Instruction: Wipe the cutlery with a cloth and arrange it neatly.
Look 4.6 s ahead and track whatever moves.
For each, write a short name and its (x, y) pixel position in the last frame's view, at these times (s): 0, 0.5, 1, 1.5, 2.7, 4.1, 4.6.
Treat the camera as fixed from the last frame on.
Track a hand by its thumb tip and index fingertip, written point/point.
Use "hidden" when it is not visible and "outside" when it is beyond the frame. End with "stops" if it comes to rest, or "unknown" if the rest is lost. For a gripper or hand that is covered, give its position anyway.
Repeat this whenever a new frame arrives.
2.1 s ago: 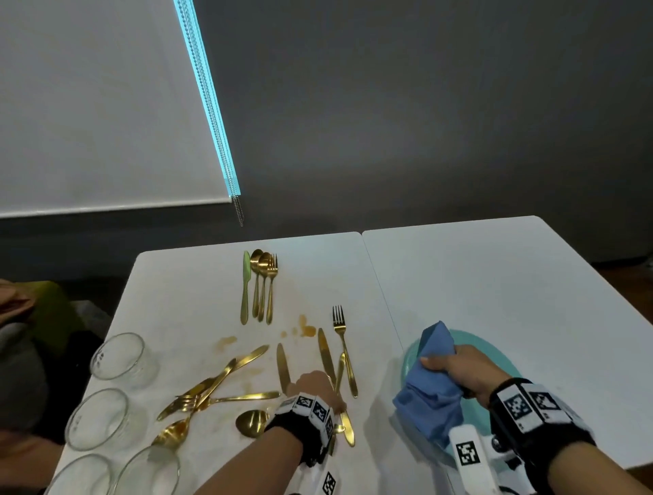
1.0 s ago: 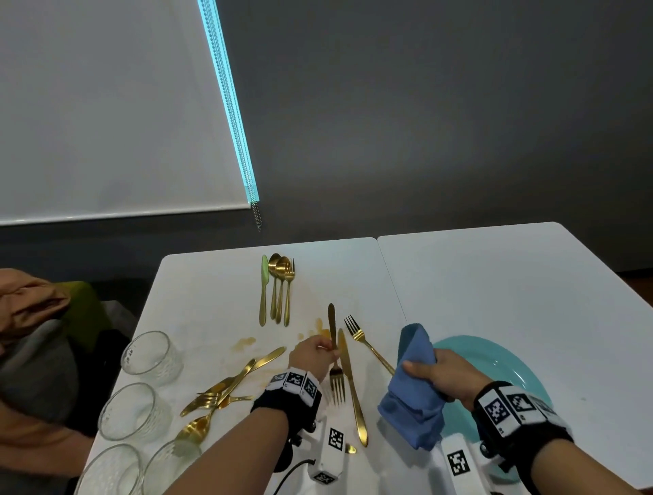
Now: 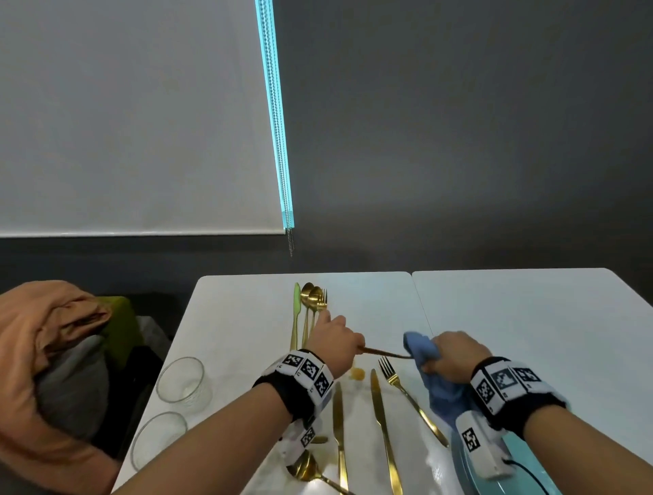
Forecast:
blue cloth: (439, 383) (468, 329) (396, 336) (399, 359) (416, 375) (535, 446) (466, 395)
gold fork: (393, 354) (368, 320) (412, 308) (396, 312) (316, 312) (320, 324) (320, 324)
gold fork: (411, 400) (411, 400) (411, 400) (411, 400) (411, 400) (456, 385) (474, 405)
left hand: (355, 337)/(359, 338) (345, 338)/(353, 343) (380, 356)/(377, 345) (383, 318)/(385, 320) (311, 316)/(310, 314) (445, 387)/(440, 401) (437, 385)/(436, 390)
right hand: (420, 364)/(433, 363) (466, 302)/(477, 318) (392, 319)/(394, 333) (387, 340)/(397, 349) (405, 345)/(417, 356) (526, 403)/(531, 429) (449, 365)/(457, 378)

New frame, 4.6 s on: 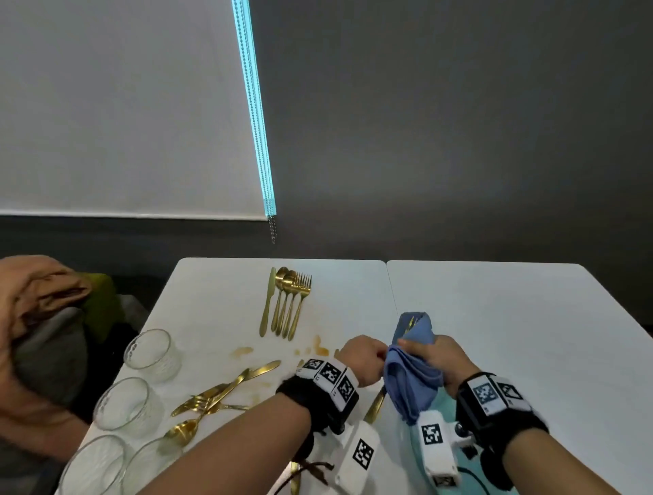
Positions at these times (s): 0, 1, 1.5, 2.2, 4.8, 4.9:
blue cloth: (411, 371) (361, 345) (377, 298) (354, 341) (430, 471) (429, 468)
gold fork: (393, 367) (354, 327) (367, 292) (346, 291) (288, 308) (288, 308)
gold knife: (296, 475) (296, 475) (296, 475) (296, 475) hidden (299, 403)
left hand: (384, 360)/(385, 366) (343, 322)/(350, 322) (342, 311)/(352, 315) (345, 291)/(343, 293) unknown
right hand: (398, 343)/(406, 355) (353, 305)/(353, 318) (377, 261)/(374, 273) (340, 315)/(349, 322) (413, 432)/(426, 439) (411, 431)/(425, 438)

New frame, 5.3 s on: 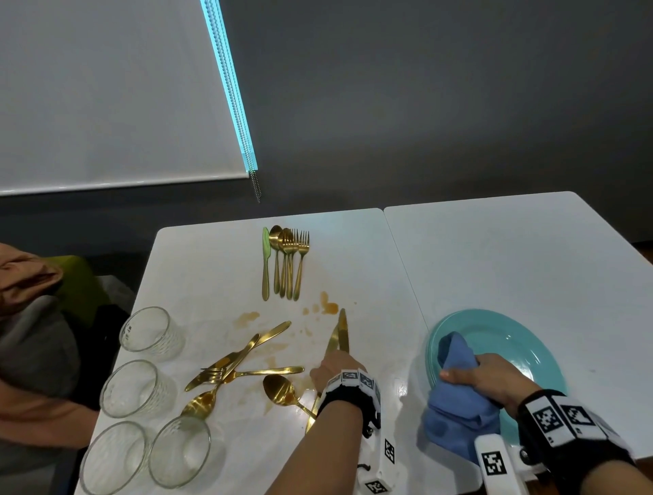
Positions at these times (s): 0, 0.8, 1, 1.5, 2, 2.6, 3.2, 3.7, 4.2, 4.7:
blue cloth: (459, 402) (449, 396) (419, 383) (349, 356) (344, 319) (347, 296) (356, 311) (380, 294) (391, 288) (344, 247)
gold knife: (345, 347) (328, 371) (323, 369) (305, 403) (286, 329) (337, 278) (349, 249) (365, 233) (332, 227) (314, 243)
left hand: (354, 368)/(341, 363) (333, 385)/(333, 381) (333, 372)/(330, 383) (307, 374)/(326, 370) (293, 334)/(304, 328) (325, 331)/(336, 336) (352, 259)/(351, 263) (362, 254)/(364, 255) (334, 238)/(336, 247) (313, 254)/(316, 259)
right hand: (437, 373)/(452, 377) (430, 363)/(443, 371) (400, 348)/(413, 355) (334, 324)/(342, 336) (350, 276)/(342, 293) (343, 261)/(342, 271) (338, 286)/(344, 288) (354, 278)/(356, 278) (368, 272)/(375, 274) (324, 218)/(340, 229)

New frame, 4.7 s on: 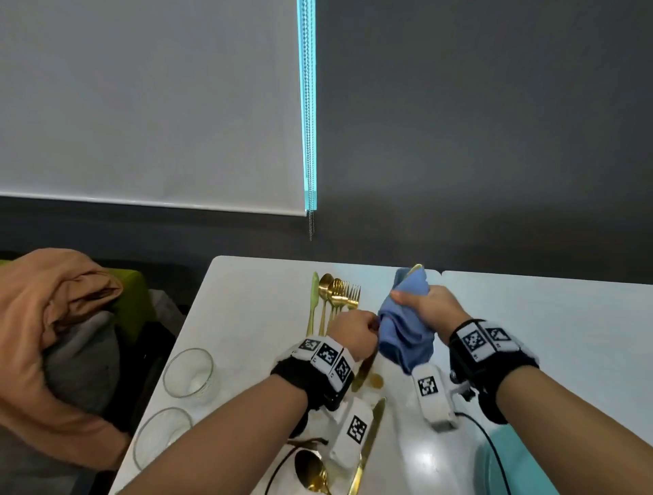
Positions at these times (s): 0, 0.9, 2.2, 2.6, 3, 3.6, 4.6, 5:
blue cloth: (405, 325) (499, 385) outside outside (442, 486) outside (489, 428) (440, 462)
gold knife: (384, 332) (302, 313) (301, 307) stops
gold spoon: (318, 482) (318, 482) outside outside (424, 476) outside (487, 434) (455, 408)
left hand: (371, 327)/(373, 332) (308, 319)/(294, 322) outside (337, 494)/outside outside/(416, 480) outside (440, 487)/outside (417, 479)/(416, 451)
right hand: (389, 290)/(403, 302) (495, 344)/(509, 366) outside outside (446, 457)/(435, 458) outside/(496, 482) (505, 404)/(490, 400) (433, 432)/(447, 450)

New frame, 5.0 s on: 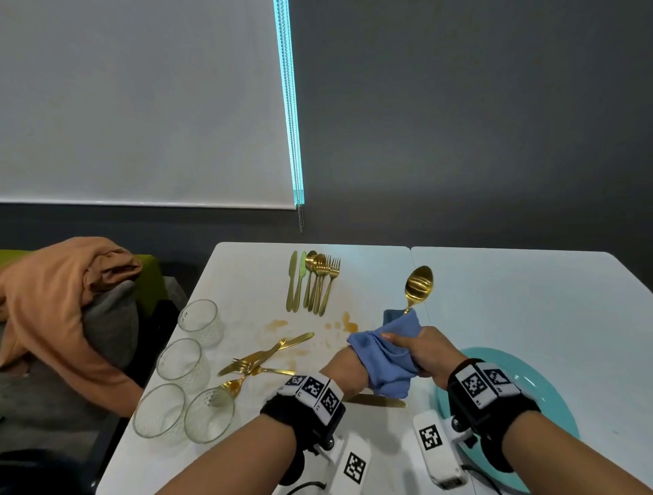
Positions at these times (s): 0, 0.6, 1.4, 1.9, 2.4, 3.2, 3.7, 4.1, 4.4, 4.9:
blue cloth: (387, 354) (356, 326) (393, 336) (412, 356) (418, 392) (391, 384) (431, 314) (390, 333) (393, 313) (376, 315)
gold knife: (362, 399) (362, 399) (362, 399) (362, 399) (347, 396) (381, 362) (395, 346) (375, 314) (392, 295) (381, 282)
gold spoon: (401, 322) (360, 290) (327, 275) (325, 286) stops
left hand: (370, 368)/(373, 355) (355, 290)/(357, 294) (317, 272)/(327, 274) (347, 317)/(344, 315) (321, 398)/(323, 391) (360, 387)/(359, 396) (379, 361)/(377, 362) (360, 333)/(361, 337) (375, 342)/(380, 346) (351, 320)/(353, 314)
right hand: (381, 332)/(393, 347) (347, 310)/(363, 311) (380, 322)/(398, 317) (401, 342)/(413, 346) (411, 379)/(421, 375) (403, 364)/(401, 379) (438, 296)/(440, 303) (400, 303)/(388, 316) (393, 284)/(391, 294) (371, 293)/(365, 302)

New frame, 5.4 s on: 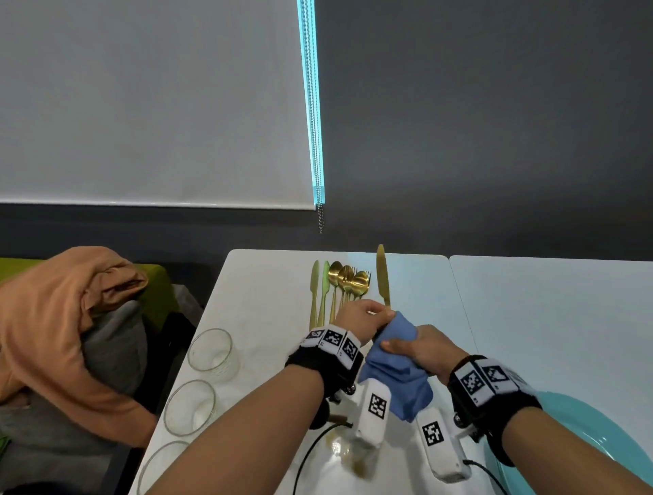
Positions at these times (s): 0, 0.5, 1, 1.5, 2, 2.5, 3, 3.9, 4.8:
blue cloth: (396, 369) (383, 365) (433, 388) (438, 418) (462, 448) (432, 429) (426, 474) (461, 384) (406, 328)
gold knife: (387, 306) (310, 284) (317, 294) (320, 305) stops
gold spoon: (275, 407) (275, 407) (275, 407) (275, 407) (282, 402) (338, 359) (400, 380) (390, 336) (416, 310)
left hand: (391, 310)/(387, 313) (319, 289)/(315, 292) (324, 306)/(315, 308) (289, 396)/(284, 387) (295, 386)/(291, 377) (339, 321)/(333, 320) (397, 346)/(397, 352) (345, 310)/(352, 304) (377, 347)/(383, 350)
right hand: (380, 342)/(390, 349) (367, 341)/(385, 349) (419, 363)/(433, 377) (419, 391)/(437, 400) (441, 417)/(461, 429) (417, 390)/(436, 408) (395, 424)/(425, 447) (435, 360)/(448, 359) (402, 309)/(402, 321)

